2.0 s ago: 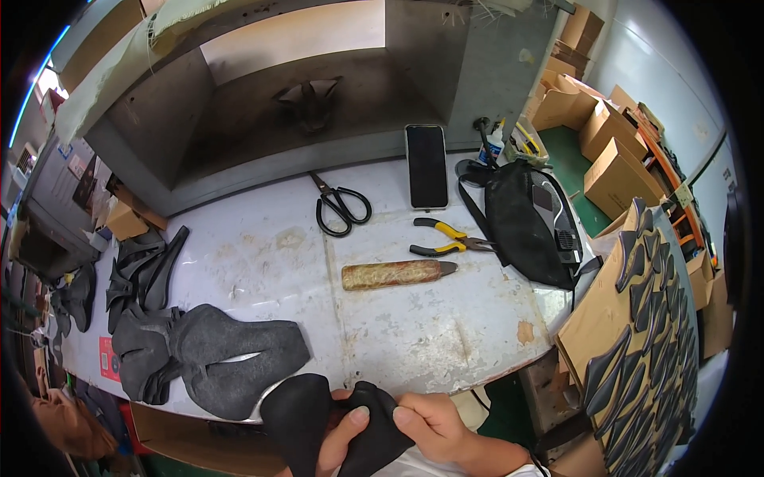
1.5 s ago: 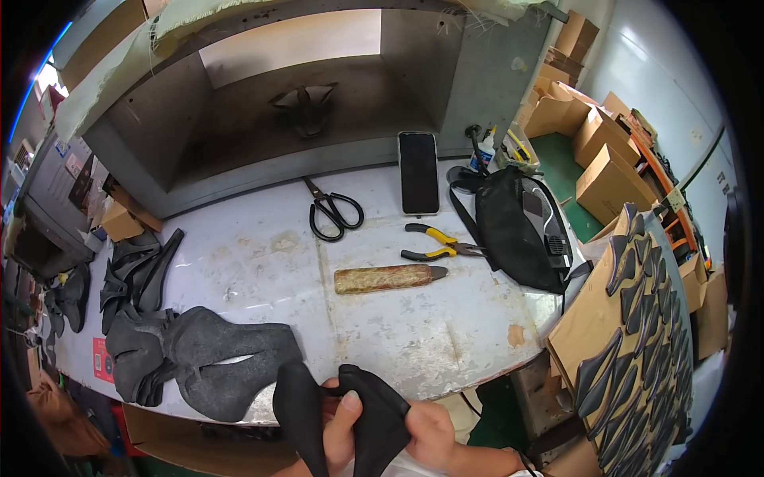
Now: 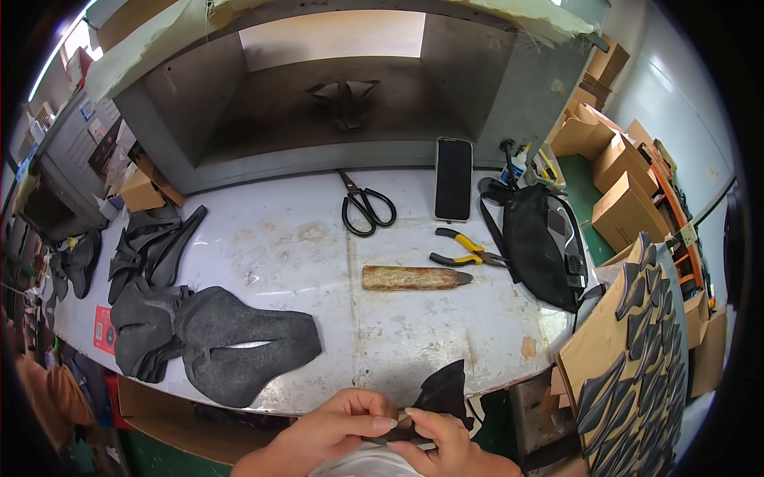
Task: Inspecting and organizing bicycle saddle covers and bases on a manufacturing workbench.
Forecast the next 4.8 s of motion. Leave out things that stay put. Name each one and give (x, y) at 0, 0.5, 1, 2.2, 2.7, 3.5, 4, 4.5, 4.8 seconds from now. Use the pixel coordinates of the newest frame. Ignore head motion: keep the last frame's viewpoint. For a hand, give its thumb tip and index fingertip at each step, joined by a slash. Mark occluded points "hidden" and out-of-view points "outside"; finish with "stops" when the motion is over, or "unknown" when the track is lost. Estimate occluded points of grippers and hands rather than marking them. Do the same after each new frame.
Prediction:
black saddle pad with cover attached: (432, 403) (411, 410) (403, 423) (411, 389) (419, 406) (325, 329) hidden hidden hidden
left hand: (387, 420)/(376, 428) (380, 413)/(379, 420) (379, 420)/(377, 433) (403, 409)/(408, 390) (357, 394)/(379, 398) (315, 389)/(355, 406) (350, 389)/(370, 411) (397, 394)/(398, 413) (452, 418)/(445, 431)
right hand: (391, 443)/(406, 405) (397, 435)/(402, 402) (410, 424)/(428, 366) (427, 384)/(443, 336) (487, 370)/(443, 341) (377, 438)/(373, 406) (362, 465)/(360, 452) (591, 412)/(614, 392) (578, 416)/(607, 390)

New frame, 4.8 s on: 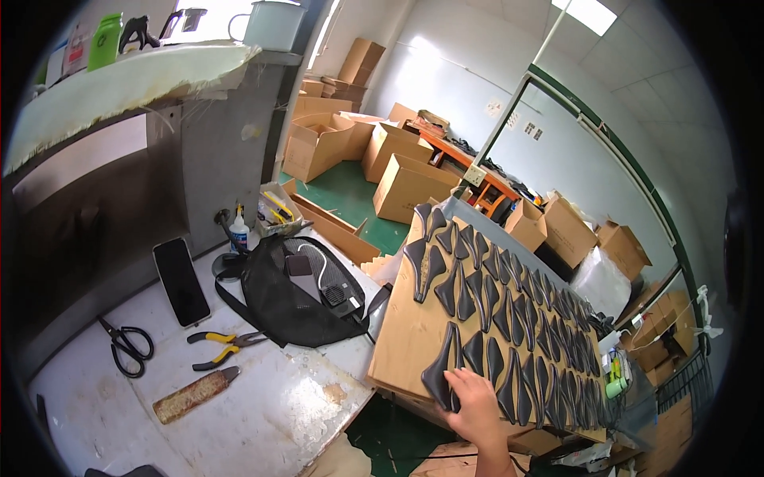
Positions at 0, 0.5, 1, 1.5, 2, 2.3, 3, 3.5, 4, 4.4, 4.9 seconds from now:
black split saddle base: (443, 368) (430, 323) (440, 322) (320, 459) outside outside outside stops
dark grey saddle cover: (129, 472) (129, 472) (129, 472) (129, 472) (129, 472) (129, 472) (129, 472) (129, 472) outside outside hidden
left hand: outside outside outside outside/(261, 469) outside outside outside/(168, 475) outside outside outside unknown
right hand: (441, 406)/(451, 372) (423, 345)/(439, 319) (457, 277)/(465, 285) (390, 386)/(392, 387) outside outside (365, 442)/(360, 443) (398, 405)/(397, 401) outside outside outside

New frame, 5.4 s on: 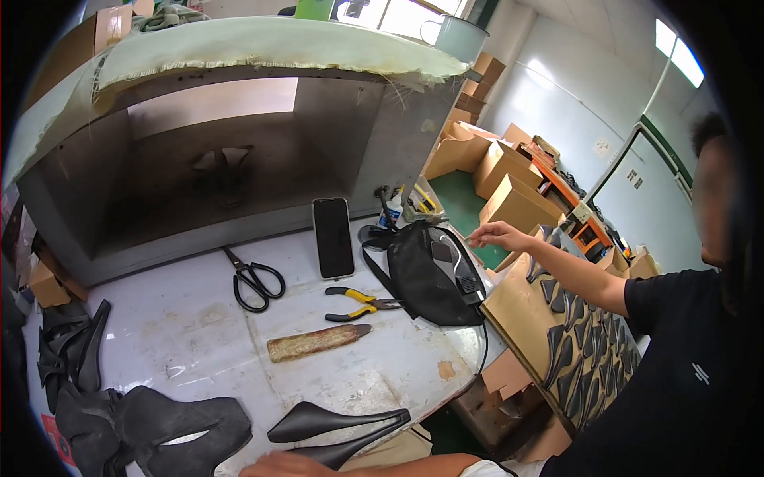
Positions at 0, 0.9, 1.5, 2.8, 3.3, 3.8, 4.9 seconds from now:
black split saddle base: (328, 433) (328, 433) hidden (266, 460) (430, 450) (379, 448) (451, 402)
dark grey saddle cover: hidden hidden (340, 436) (328, 456) (329, 445) (330, 431) hidden
left hand: outside outside (329, 458)/(310, 417) (283, 465)/(268, 444) outside outside (351, 463)/(343, 461)
right hand: (267, 458)/(255, 452) (457, 366)/(454, 361) (415, 418)/(422, 415) (424, 425)/(416, 429) (479, 419)/(395, 456) (434, 462)/(428, 443) (371, 426)/(370, 412)

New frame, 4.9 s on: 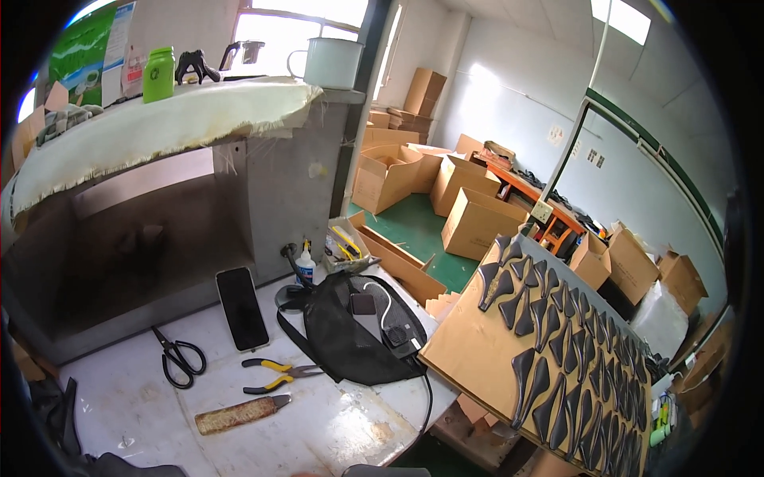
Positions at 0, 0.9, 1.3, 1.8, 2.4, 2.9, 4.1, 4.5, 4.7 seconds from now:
black split saddle base: (384, 471) (371, 454) outside outside outside outside outside outside outside

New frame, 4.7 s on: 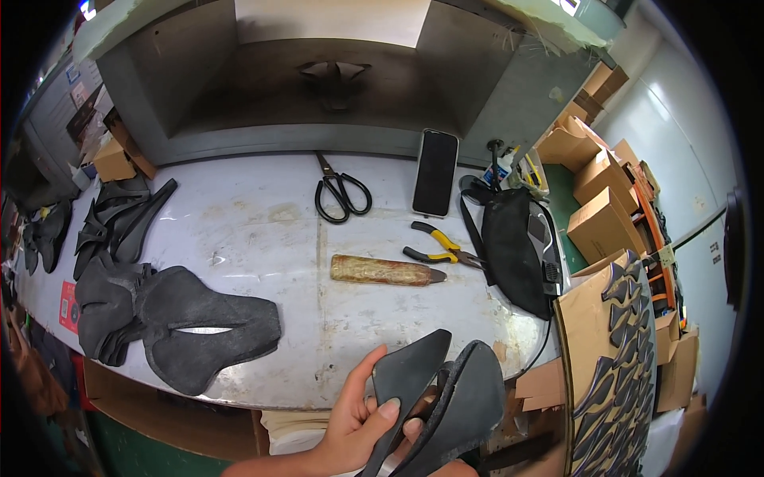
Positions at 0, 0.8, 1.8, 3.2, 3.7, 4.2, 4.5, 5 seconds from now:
black split saddle base: (427, 399) (419, 390) (407, 434) (411, 432) (403, 389) (459, 378) (401, 424) (399, 434)
dark grey saddle cover: (432, 405) (430, 405) (439, 454) (425, 420) (409, 410) (277, 401) (407, 441) (413, 420)
left hand: (395, 402)/(375, 353) (392, 407)/(358, 359) (372, 451)/(375, 391) (380, 461)/(406, 418) (376, 442)/(304, 344) (247, 418)/(259, 395) (329, 422)/(315, 370) (377, 456)/(386, 391)
right hand: (426, 414)/(415, 395) (434, 402)/(423, 386) (421, 436)/(442, 429) (395, 461)/(440, 390) (427, 434)/(417, 430) (448, 395)/(422, 411) (424, 408)/(405, 384) (392, 437)/(383, 429)

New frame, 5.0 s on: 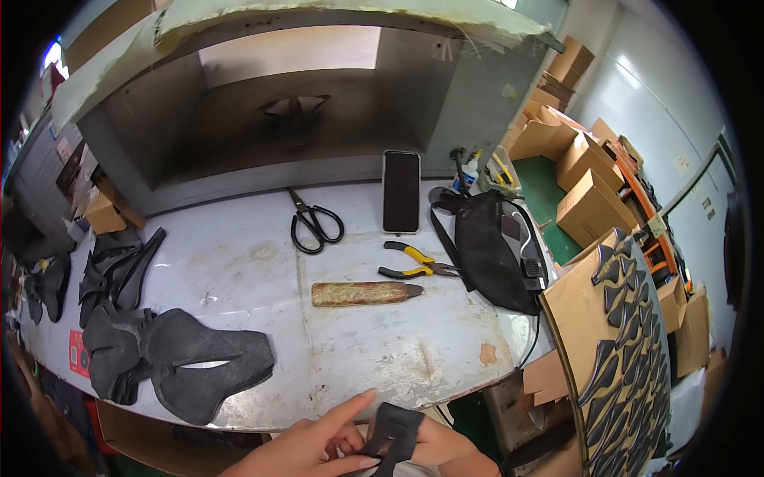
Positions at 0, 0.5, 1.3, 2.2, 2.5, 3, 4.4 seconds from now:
black split saddle base: (389, 444) (393, 454) (401, 450) (405, 449) (405, 434) (394, 441) (379, 420)
dark grey saddle cover: (401, 429) (409, 441) (421, 432) (425, 428) (396, 453) (386, 452) (377, 431)
left hand: (369, 465)/(371, 404) (369, 466)/(384, 432) (368, 470)/(383, 431) (369, 472)/(385, 439) (361, 472)/(373, 429) (356, 461)/(368, 429) (352, 448)/(336, 399)
right hand: (384, 447)/(375, 440) (391, 443)/(388, 434) (395, 453)/(395, 441) (387, 462)/(383, 449) (388, 473)/(382, 455) (379, 475)/(362, 459) (367, 465)/(350, 423)

